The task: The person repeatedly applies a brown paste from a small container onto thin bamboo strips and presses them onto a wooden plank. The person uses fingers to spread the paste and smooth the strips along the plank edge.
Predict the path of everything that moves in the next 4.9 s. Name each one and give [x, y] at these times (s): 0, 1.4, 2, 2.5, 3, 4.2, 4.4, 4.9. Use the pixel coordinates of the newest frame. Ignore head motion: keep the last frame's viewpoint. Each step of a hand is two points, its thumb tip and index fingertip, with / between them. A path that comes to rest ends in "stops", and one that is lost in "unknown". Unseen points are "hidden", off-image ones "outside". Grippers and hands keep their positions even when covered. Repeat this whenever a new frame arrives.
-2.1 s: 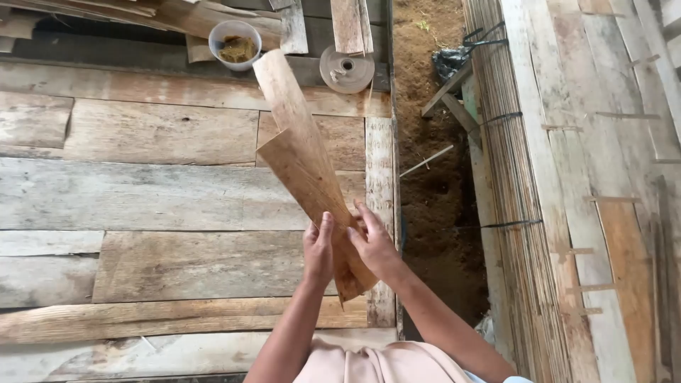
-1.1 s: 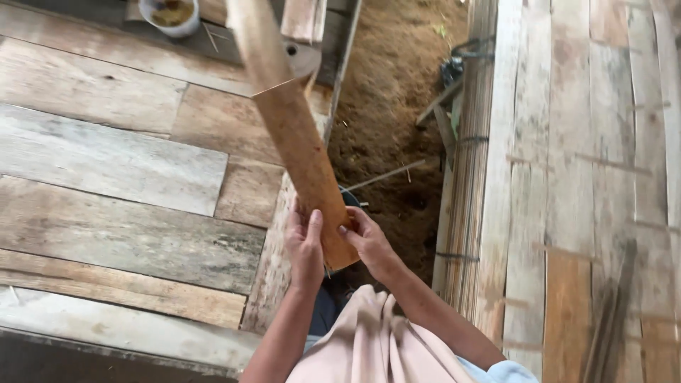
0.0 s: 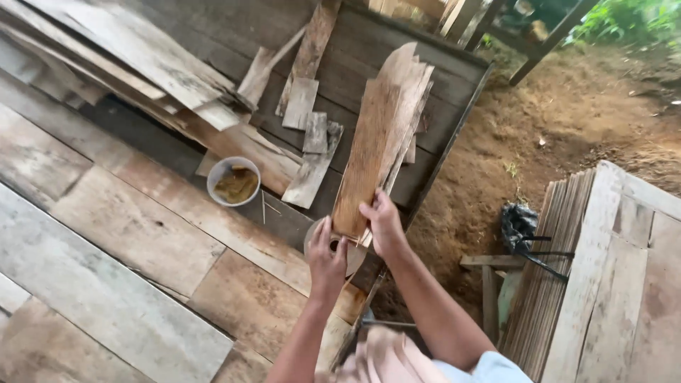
pair of thin wood veneer pieces: [378, 144] [335, 144] stops
roll of brown paper tape: [334, 247] [335, 257] [285, 279] [281, 311] outside outside outside outside
small plastic container of brown paste: [234, 182] [234, 182] [241, 183] [253, 225] [228, 359] outside outside [75, 373]
left hand: [346, 239]/[330, 216] [333, 260]/[308, 245] [278, 282]/[274, 274] [272, 302]/[272, 284] outside outside outside outside
right hand: [358, 204]/[369, 185] [366, 259]/[374, 256] [270, 208]/[261, 196] [269, 243]/[268, 246] outside outside outside outside

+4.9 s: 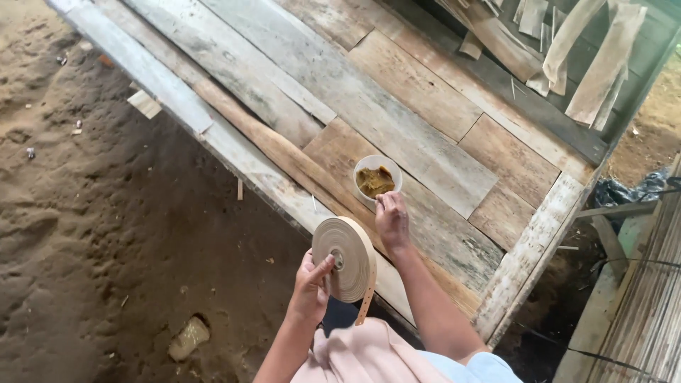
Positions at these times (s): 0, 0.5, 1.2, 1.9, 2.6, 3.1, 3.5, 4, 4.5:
roll of brown paper tape: [343, 260] [340, 172] [345, 104] [342, 108] [340, 115] [325, 116] [335, 133] [317, 132] [342, 134]
long perforated tape strip: hidden hidden hidden hidden [436, 167] [420, 184] [447, 171] [450, 200] [451, 169]
left hand: [331, 258]/[326, 242] [334, 163]/[315, 156] [312, 66]/[343, 87] [323, 61]/[352, 82] [322, 72]/[354, 87] [296, 72]/[330, 90] [326, 104]/[348, 125] [301, 95]/[327, 112] [336, 125]/[346, 144]
right hand: [377, 202]/[378, 197] [366, 170]/[370, 158] [371, 143]/[374, 133] [402, 102]/[391, 110] [414, 106]/[386, 117] [436, 179]/[439, 181] [389, 123]/[375, 148] [438, 185]/[449, 176] [372, 138]/[361, 146]

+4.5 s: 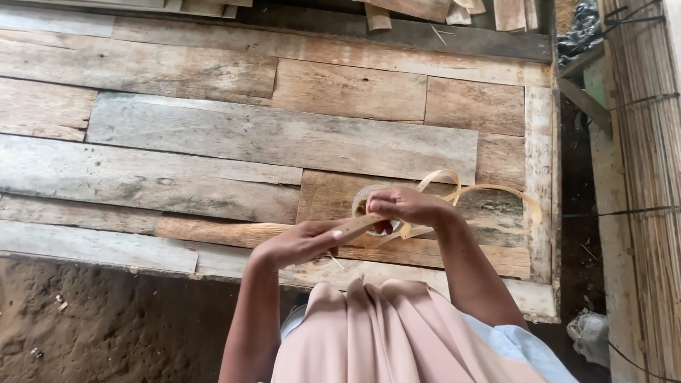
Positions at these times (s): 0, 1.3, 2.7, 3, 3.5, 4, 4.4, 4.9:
roll of brown paper tape: [346, 231] [332, 152] stops
long perforated tape strip: [458, 191] [469, 179] [422, 244] [443, 208] [443, 209] [420, 258] [433, 242] [458, 238]
left hand: [340, 236]/[353, 233] [345, 186]/[346, 159] [363, 226]/[373, 238] [364, 225]/[372, 240] [378, 221]/[384, 243] [374, 265]/[399, 272] [427, 292]/[435, 288] [467, 251]/[476, 232]
right hand: [369, 205]/[360, 211] [438, 174]/[434, 174] [438, 147]/[456, 133] [378, 239]/[361, 217] [380, 244]/[364, 214] [396, 228]/[374, 199] [432, 203]/[431, 186] [501, 225]/[481, 240]

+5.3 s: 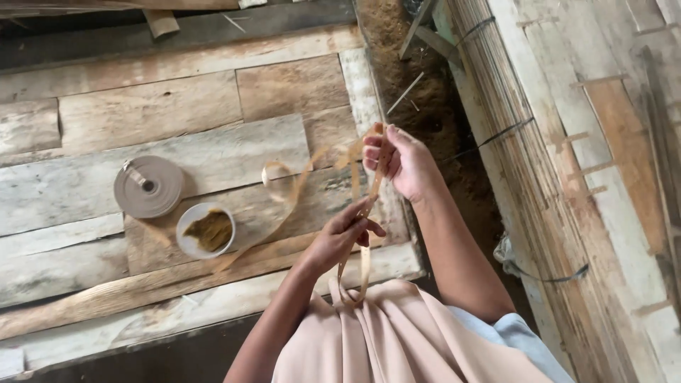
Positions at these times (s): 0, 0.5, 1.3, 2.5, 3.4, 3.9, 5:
long perforated tape strip: [356, 176] [402, 94] [371, 88] [367, 101] [366, 45] [374, 46] [372, 78]
left hand: [365, 222]/[373, 196] [388, 156]/[386, 148] [370, 49]/[367, 54] [352, 69]/[357, 49] [356, 50]/[365, 29] [361, 57]/[352, 55] [343, 72]/[344, 80]
right hand: [387, 125]/[375, 126] [426, 44]/[418, 53] [370, 65]/[368, 63] [359, 52]/[357, 63] [380, 9]/[371, 12] [374, 11]/[372, 8] [357, 15]/outside

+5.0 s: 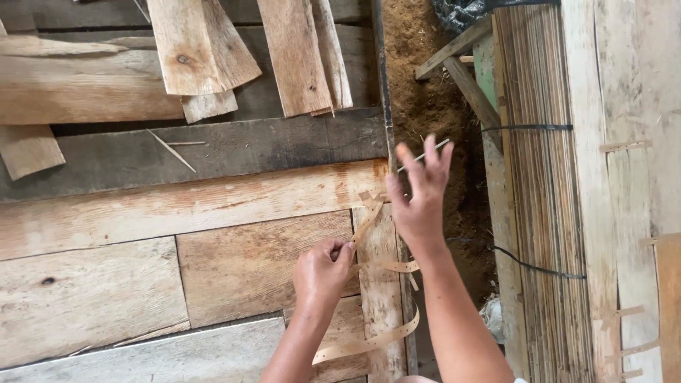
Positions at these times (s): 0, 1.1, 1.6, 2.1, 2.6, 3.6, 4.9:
long perforated tape strip: [394, 268] [392, 334] [398, 319] [384, 309] outside outside outside
left hand: [350, 245]/[351, 254] [380, 281]/[388, 282] [383, 330]/[390, 323] [358, 330]/[364, 314] outside/[381, 379] outside outside
right hand: [386, 175]/[398, 146] [325, 168]/[329, 133] [320, 171]/[331, 143] [392, 165]/[385, 144] outside/[377, 374] outside outside

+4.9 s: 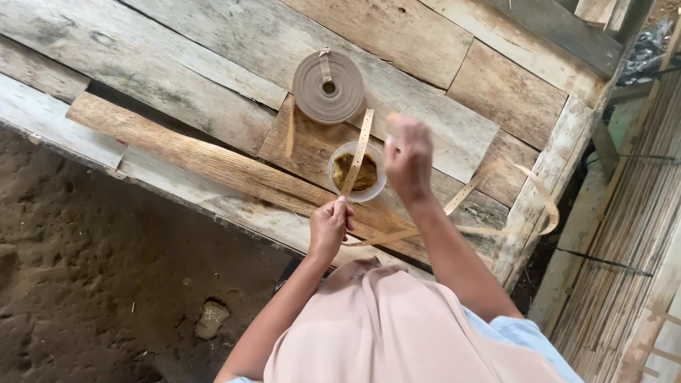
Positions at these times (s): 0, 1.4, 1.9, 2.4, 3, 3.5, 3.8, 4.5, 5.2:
long perforated tape strip: [468, 223] [516, 238] [511, 217] [451, 233] [451, 235] [443, 235] [436, 233] [493, 263] [448, 245]
left hand: [342, 198]/[354, 215] [409, 247]/[415, 265] [400, 274]/[406, 241] [453, 302]/[461, 296] [472, 317]/[497, 301] [466, 317]/[487, 298] [464, 318]/[484, 300] [483, 324]/[506, 313] [472, 313]/[464, 310]
right hand: [391, 137]/[391, 119] [442, 160]/[421, 160] [487, 253]/[479, 255] [497, 316]/[485, 316] [488, 306]/[478, 311] [485, 310]/[475, 314] [481, 309]/[474, 314] [544, 320]/[539, 313] [491, 295]/[495, 290]

